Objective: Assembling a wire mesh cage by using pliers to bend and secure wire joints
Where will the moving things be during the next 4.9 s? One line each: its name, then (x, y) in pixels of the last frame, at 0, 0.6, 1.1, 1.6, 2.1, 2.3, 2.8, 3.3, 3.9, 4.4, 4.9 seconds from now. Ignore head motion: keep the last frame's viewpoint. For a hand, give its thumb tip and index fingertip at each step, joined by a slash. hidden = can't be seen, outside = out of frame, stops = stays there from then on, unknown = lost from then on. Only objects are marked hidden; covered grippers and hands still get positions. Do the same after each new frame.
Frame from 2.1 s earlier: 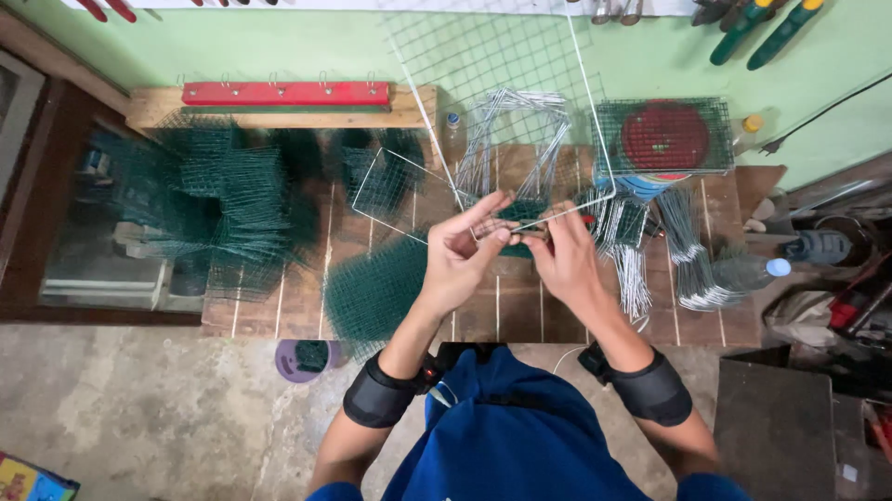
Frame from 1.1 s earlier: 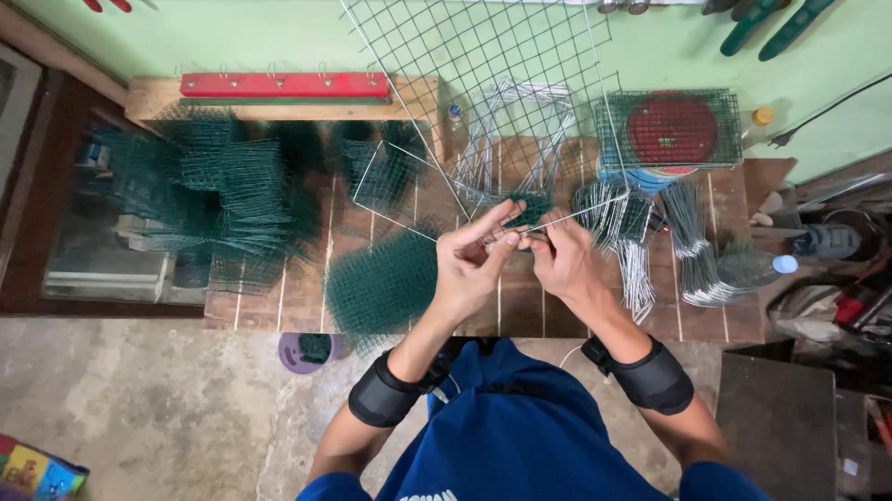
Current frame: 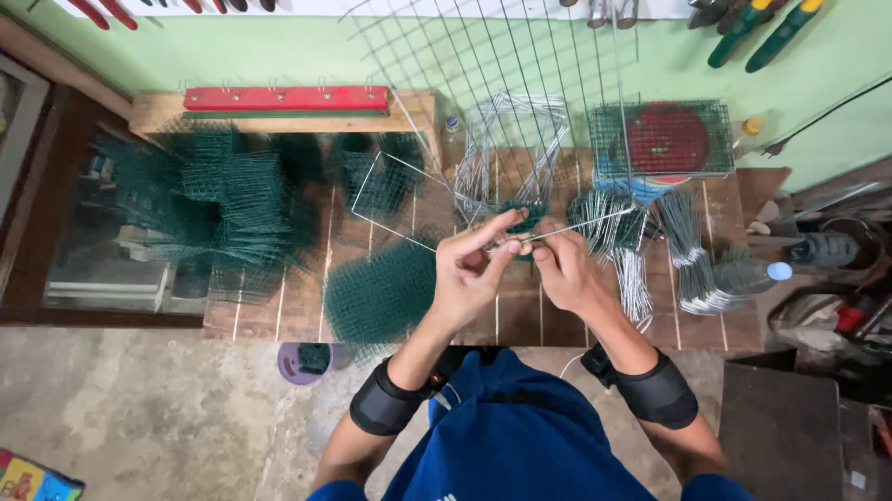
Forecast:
green mesh panel with silver wire frame: (509, 97) (532, 98) (450, 106) (441, 114) (458, 211) (465, 178) (500, 103) (513, 73) (505, 76) (509, 74) (520, 73)
red-handled long-nose pliers: (537, 248) (518, 253) (540, 243) (520, 223) (589, 192) (614, 181) (497, 228) (576, 210) (570, 235) stops
left hand: (513, 245)/(515, 210) (499, 244)/(509, 212) (461, 233)/(458, 200) (409, 246)/(389, 194) (330, 228)/(357, 213) (358, 235)/(370, 215) (452, 229)/(419, 174) (472, 222)/(453, 190) (492, 214)/(467, 192) stops
right hand: (530, 248)/(530, 244) (522, 245)/(503, 256) (525, 246)/(519, 236) (509, 216)/(502, 213) (571, 189)/(570, 188) (656, 163)/(596, 170) (473, 218)/(468, 206) (549, 193)/(552, 181) (527, 220)/(543, 204) (523, 219)/(542, 209) (529, 220)/(544, 216)

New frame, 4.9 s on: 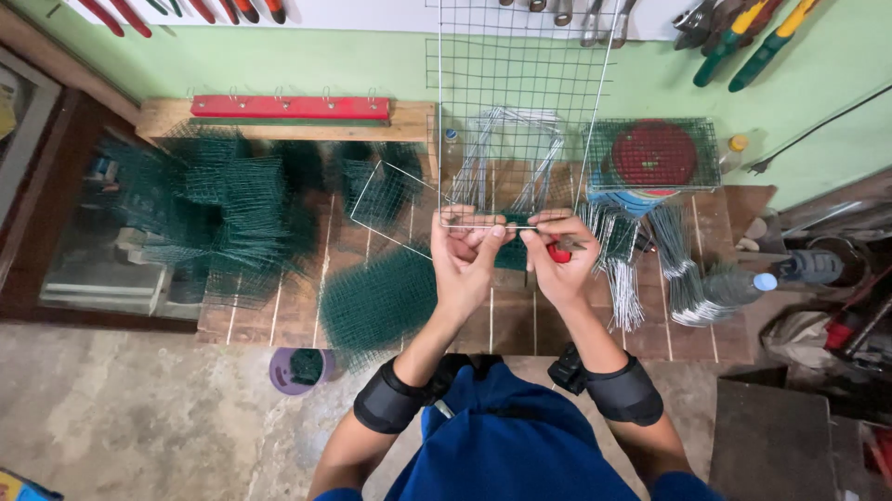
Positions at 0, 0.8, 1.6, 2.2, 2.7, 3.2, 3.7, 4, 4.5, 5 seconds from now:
green mesh panel with silver wire frame: (520, 95) (507, 95) (520, 70) (515, 65) (509, 61) (501, 57) (509, 66) (506, 67) (491, 68) (496, 68)
red-handled long-nose pliers: (563, 249) (560, 246) (559, 240) (560, 240) (559, 237) (561, 230) (558, 240) (556, 246) (542, 248) (547, 242)
left hand: (497, 228)/(474, 210) (494, 231)/(469, 210) (492, 222)/(466, 200) (486, 217)/(461, 196) (486, 213)/(461, 195) (490, 211)/(463, 193) (490, 216)/(462, 198) (488, 220)/(461, 201) (471, 220)/(449, 204) (475, 222)/(452, 208)
right hand: (527, 234)/(542, 230) (525, 232)/(536, 225) (524, 228)/(544, 218) (523, 221)/(545, 218) (519, 218)/(548, 211) (522, 210)/(554, 212) (529, 217)/(563, 220) (521, 223)/(561, 221) (509, 228)/(544, 220) (509, 224)/(546, 224)

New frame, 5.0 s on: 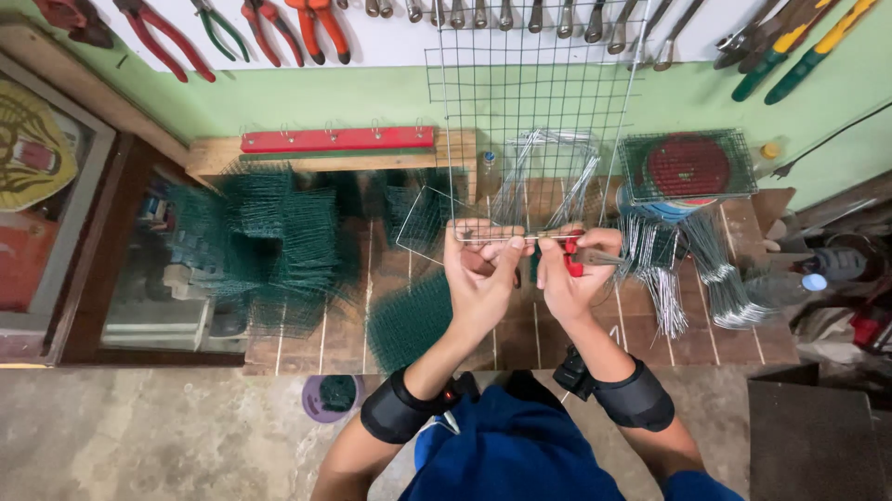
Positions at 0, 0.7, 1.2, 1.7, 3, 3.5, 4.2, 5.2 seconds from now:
green mesh panel with silver wire frame: (534, 95) (540, 101) (534, 97) (549, 93) (548, 99) (556, 93) (544, 108) (580, 115)
red-handled long-nose pliers: (585, 257) (598, 256) (601, 253) (607, 246) (607, 252) (607, 252) (636, 254) (628, 249)
left hand: (517, 241)/(493, 227) (527, 241)/(501, 224) (530, 239)/(503, 221) (538, 240)/(509, 223) (539, 240)/(511, 223) (538, 240)/(512, 223) (546, 241)/(520, 226) (556, 252)/(520, 224)
right hand: (546, 241)/(584, 240) (556, 243)/(587, 243) (560, 243)/(594, 231) (567, 236)/(601, 234) (568, 238)/(592, 241) (581, 246)/(581, 244) (600, 242)/(621, 239) (588, 250)/(615, 219)

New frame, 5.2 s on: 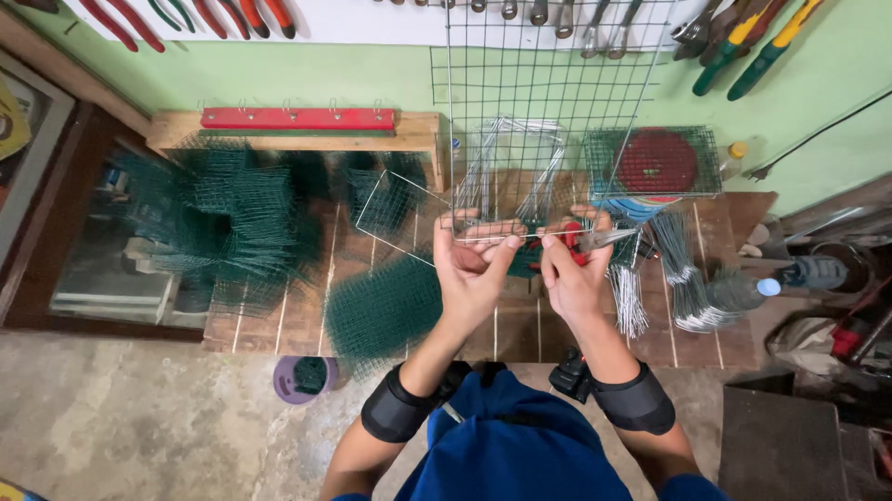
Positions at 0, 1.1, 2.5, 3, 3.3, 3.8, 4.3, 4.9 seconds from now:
green mesh panel with silver wire frame: (541, 100) (536, 82) (535, 96) (544, 93) (545, 89) (559, 91) (564, 92) (557, 102)
red-handled long-nose pliers: (588, 241) (612, 241) (610, 219) (608, 217) (607, 220) (612, 230) (615, 234) (579, 247)
left hand: (511, 242)/(476, 211) (519, 233)/(483, 204) (502, 229)/(490, 187) (502, 219)/(477, 176) (501, 213)/(476, 175) (503, 220)/(480, 178) (505, 224)/(483, 181) (476, 219)/(460, 188)
right hand: (548, 240)/(577, 210) (569, 239)/(625, 186) (574, 212)/(584, 201) (574, 205)/(587, 197) (571, 209)/(586, 199) (575, 217)/(592, 208) (580, 221)/(600, 213) (547, 234)/(563, 231)

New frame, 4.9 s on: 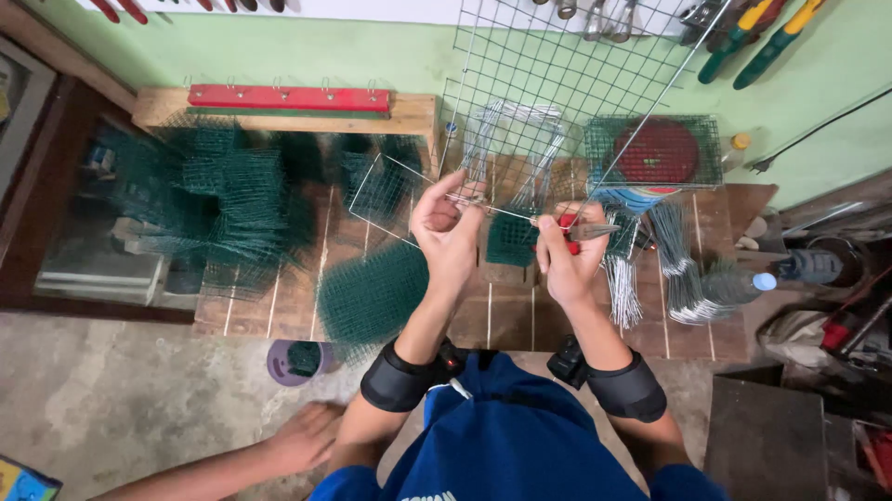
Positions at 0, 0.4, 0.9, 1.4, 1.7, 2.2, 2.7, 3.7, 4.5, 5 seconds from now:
green mesh panel with silver wire frame: (560, 84) (543, 90) (546, 92) (544, 95) (548, 94) (547, 97) (567, 155) (583, 159) (594, 164) (594, 164)
red-handled long-nose pliers: (580, 232) (576, 233) (574, 237) (564, 243) (578, 238) (582, 238) (595, 225) (600, 234) (599, 244) (594, 245)
left hand: (476, 203)/(460, 172) (460, 220)/(448, 176) (470, 226)/(449, 177) (466, 219)/(447, 191) (476, 224)/(461, 190) (462, 215)/(439, 174) (440, 198)/(409, 162) (502, 261)/(494, 199) (493, 255)/(488, 214) (484, 243)/(485, 213)
right hand: (547, 219)/(563, 216) (543, 223)/(559, 216) (541, 226)/(558, 226) (532, 234)/(549, 231) (546, 225)/(560, 223) (560, 233)/(563, 222) (576, 216)/(588, 191) (579, 217)/(593, 198) (573, 228)/(589, 214) (569, 229)/(586, 215)

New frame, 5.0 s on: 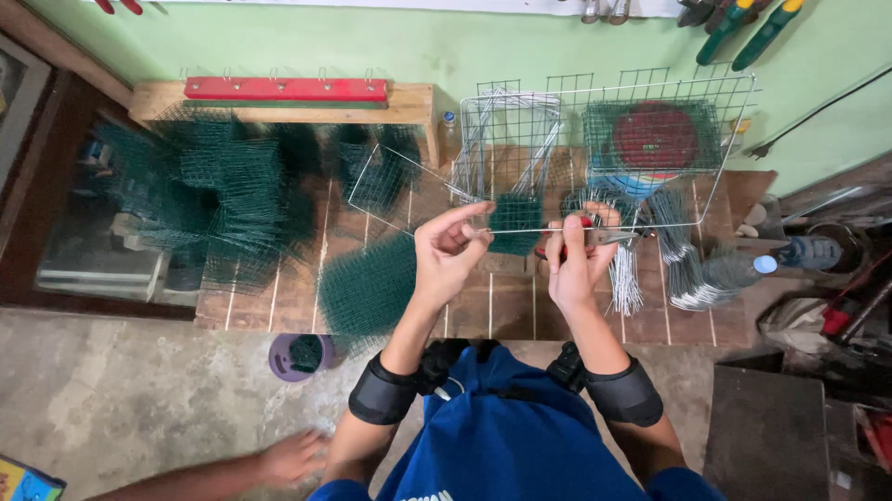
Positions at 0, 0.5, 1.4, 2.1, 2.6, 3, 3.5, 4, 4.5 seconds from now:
left hand: (486, 235)/(487, 204) (483, 235)/(484, 205) (499, 237)/(494, 205) (492, 232)/(489, 206) (512, 250)/(512, 206) (511, 251)/(516, 206) (508, 236)/(510, 206) (516, 245)/(514, 206) (522, 246)/(519, 203)

